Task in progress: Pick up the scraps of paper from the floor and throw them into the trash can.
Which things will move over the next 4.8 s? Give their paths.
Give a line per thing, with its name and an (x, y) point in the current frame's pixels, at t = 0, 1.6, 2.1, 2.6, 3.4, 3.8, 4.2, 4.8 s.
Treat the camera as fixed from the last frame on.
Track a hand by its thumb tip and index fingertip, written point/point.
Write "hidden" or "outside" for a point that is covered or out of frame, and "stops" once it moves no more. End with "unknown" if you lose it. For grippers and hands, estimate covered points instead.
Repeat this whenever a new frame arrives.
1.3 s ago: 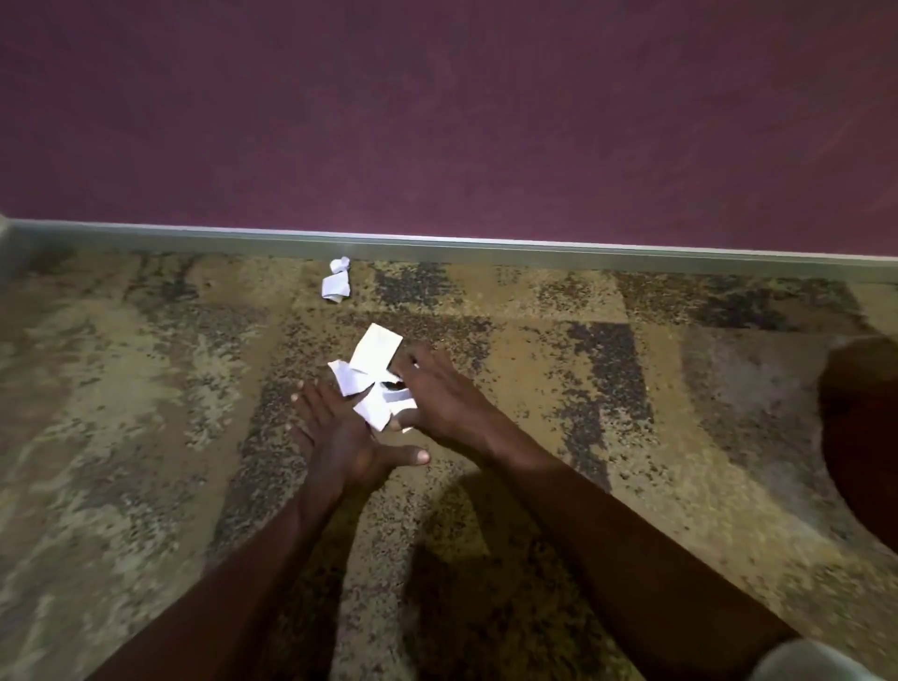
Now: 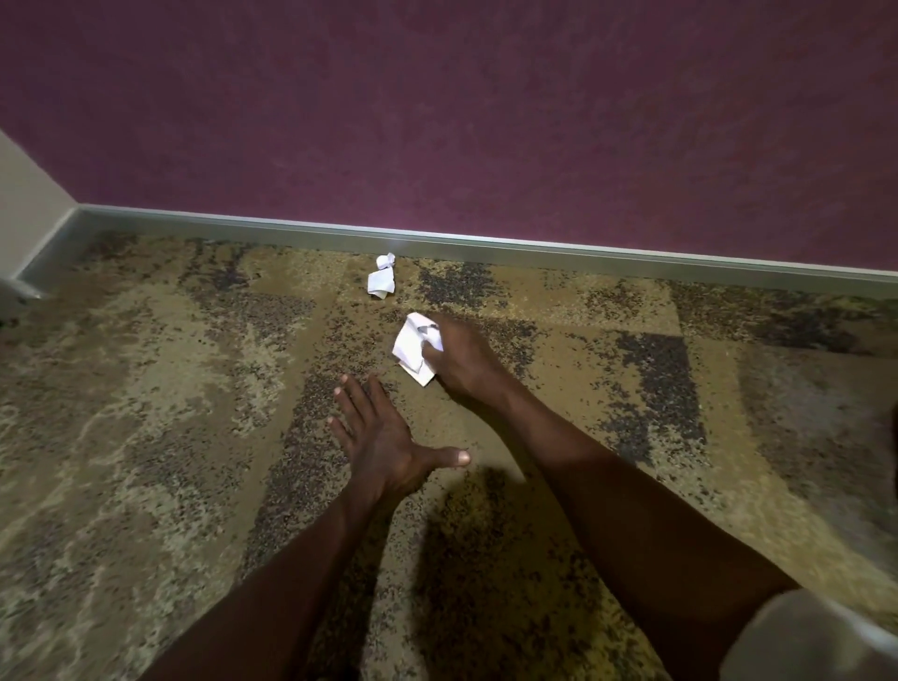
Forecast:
bunch of white paper scraps: (415, 347) outside hidden hidden hidden hidden hidden hidden
small crumpled white paper scrap: (382, 277) (382, 277) (382, 277) (382, 277) (367, 285) (410, 326) (614, 298) outside
left hand: (479, 454)/(370, 371) (608, 495)/(579, 387) (562, 460)/(514, 372) (467, 435)/(400, 364) (462, 430)/(406, 366) (463, 428)/(406, 358) unknown
right hand: (427, 342)/(429, 329) outside outside (558, 297)/(553, 282) (384, 273)/(387, 277) (436, 326)/(438, 335) (659, 323)/(638, 338) outside

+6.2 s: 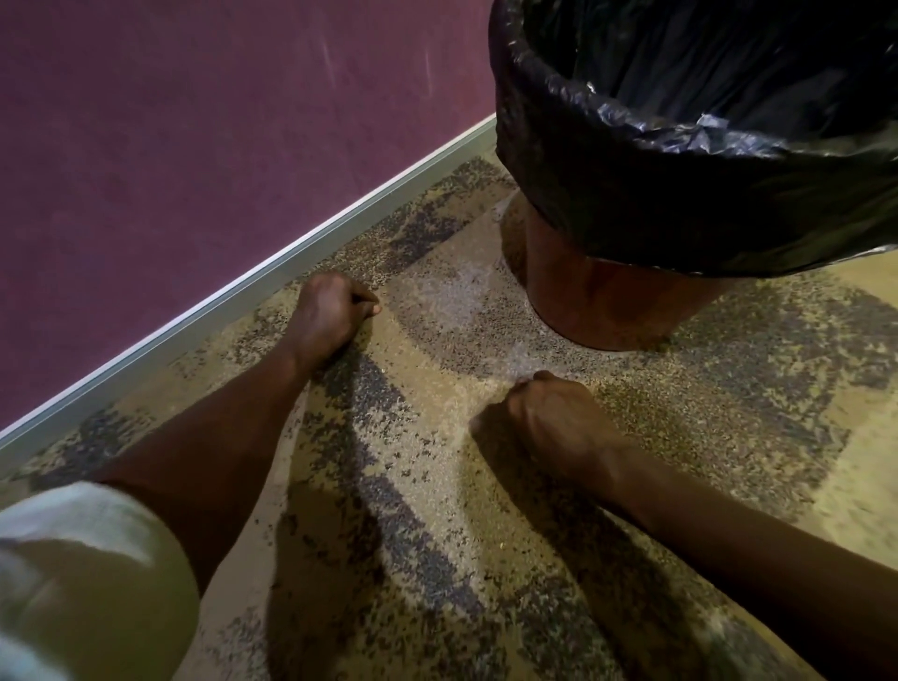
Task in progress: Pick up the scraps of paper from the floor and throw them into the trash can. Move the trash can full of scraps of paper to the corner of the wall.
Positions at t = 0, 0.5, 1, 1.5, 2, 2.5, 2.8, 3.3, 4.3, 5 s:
left hand: (376, 306)/(375, 301) (385, 195)/(394, 195) (661, 61)/(638, 82) (419, 32)/(421, 39) (319, 13)/(333, 18) outside (445, 66)/(449, 61) (457, 120)/(460, 116) outside outside/(555, 1)
right hand: (510, 418)/(511, 423) (523, 405)/(526, 419) (527, 396)/(532, 428) (502, 553)/(505, 552) (497, 530)/(504, 550) (531, 424)/(536, 444) (514, 532)/(537, 554) (491, 524)/(514, 556) outside outside/(841, 6)

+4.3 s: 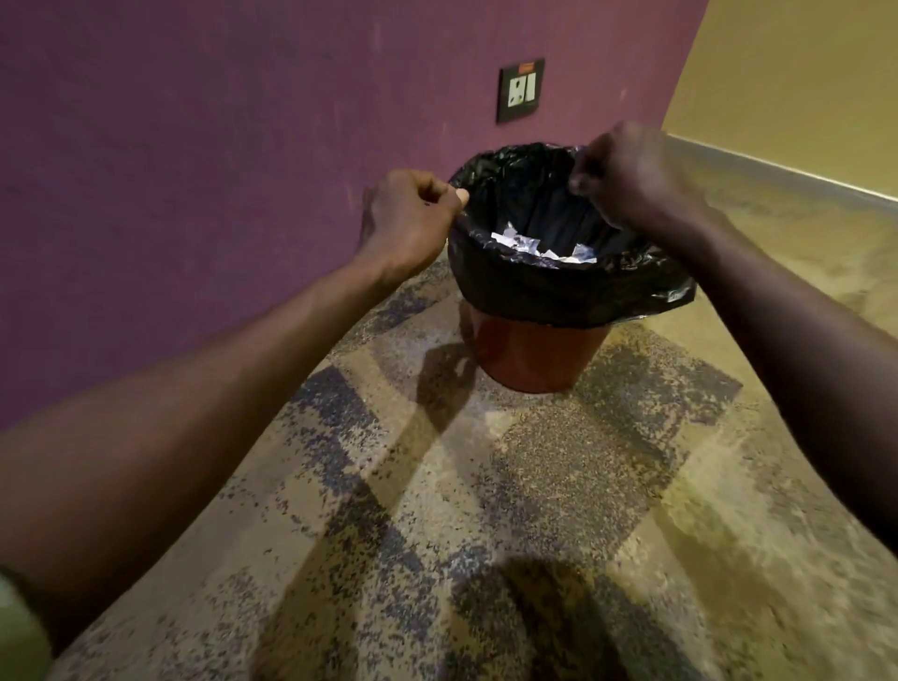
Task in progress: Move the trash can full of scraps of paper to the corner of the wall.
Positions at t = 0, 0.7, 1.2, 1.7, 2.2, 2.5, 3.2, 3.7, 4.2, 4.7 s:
red trash can with black liner: (558, 267) (558, 267) (561, 262) (568, 259) (553, 250) (552, 249) (547, 251) (644, 131) outside outside
left hand: (462, 184)/(462, 199) (461, 190)/(462, 199) (445, 157)/(447, 192) (461, 169)/(468, 199) (458, 174)/(465, 195) (459, 178)/(452, 203) (464, 175)/(449, 206) (535, 34)/(532, 79) outside outside
right hand: (582, 173)/(579, 182) (599, 210)/(586, 210) (655, 183)/(688, 201) (663, 215)/(683, 227) (666, 195)/(673, 211) (664, 198)/(676, 208) (655, 223)/(686, 213) (834, 43)/(830, 47) outside outside

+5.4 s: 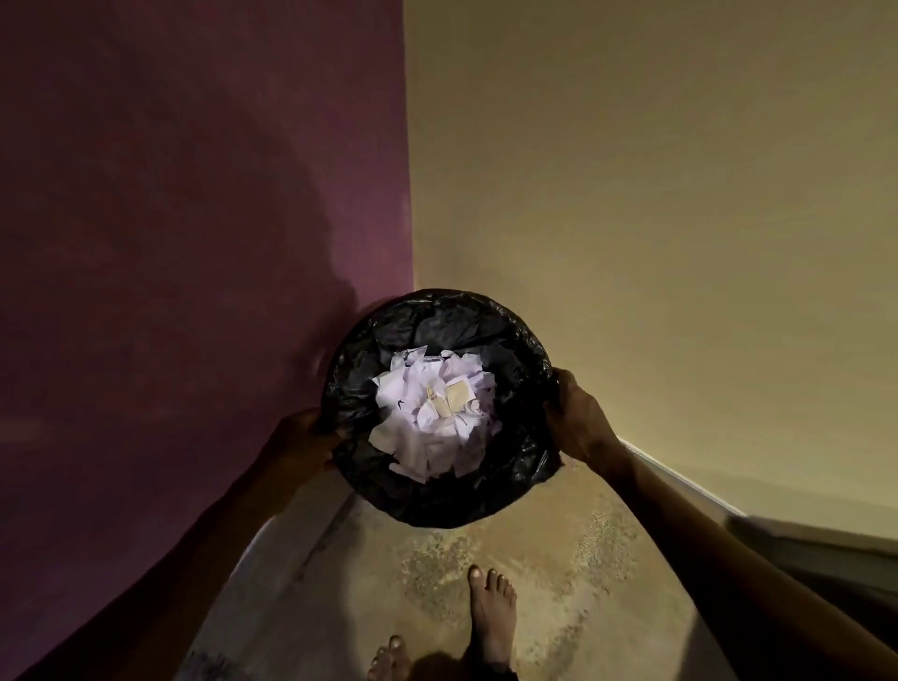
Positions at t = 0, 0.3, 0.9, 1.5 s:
red trash can with black liner: (441, 407) (437, 389) (435, 373) (436, 373)
left hand: (349, 432)/(355, 422) (362, 418)/(357, 406) (360, 395)/(356, 384) (363, 400)/(355, 387)
right hand: (546, 391)/(552, 378) (516, 376)/(524, 365) (508, 358)/(511, 353) (508, 355)/(508, 352)

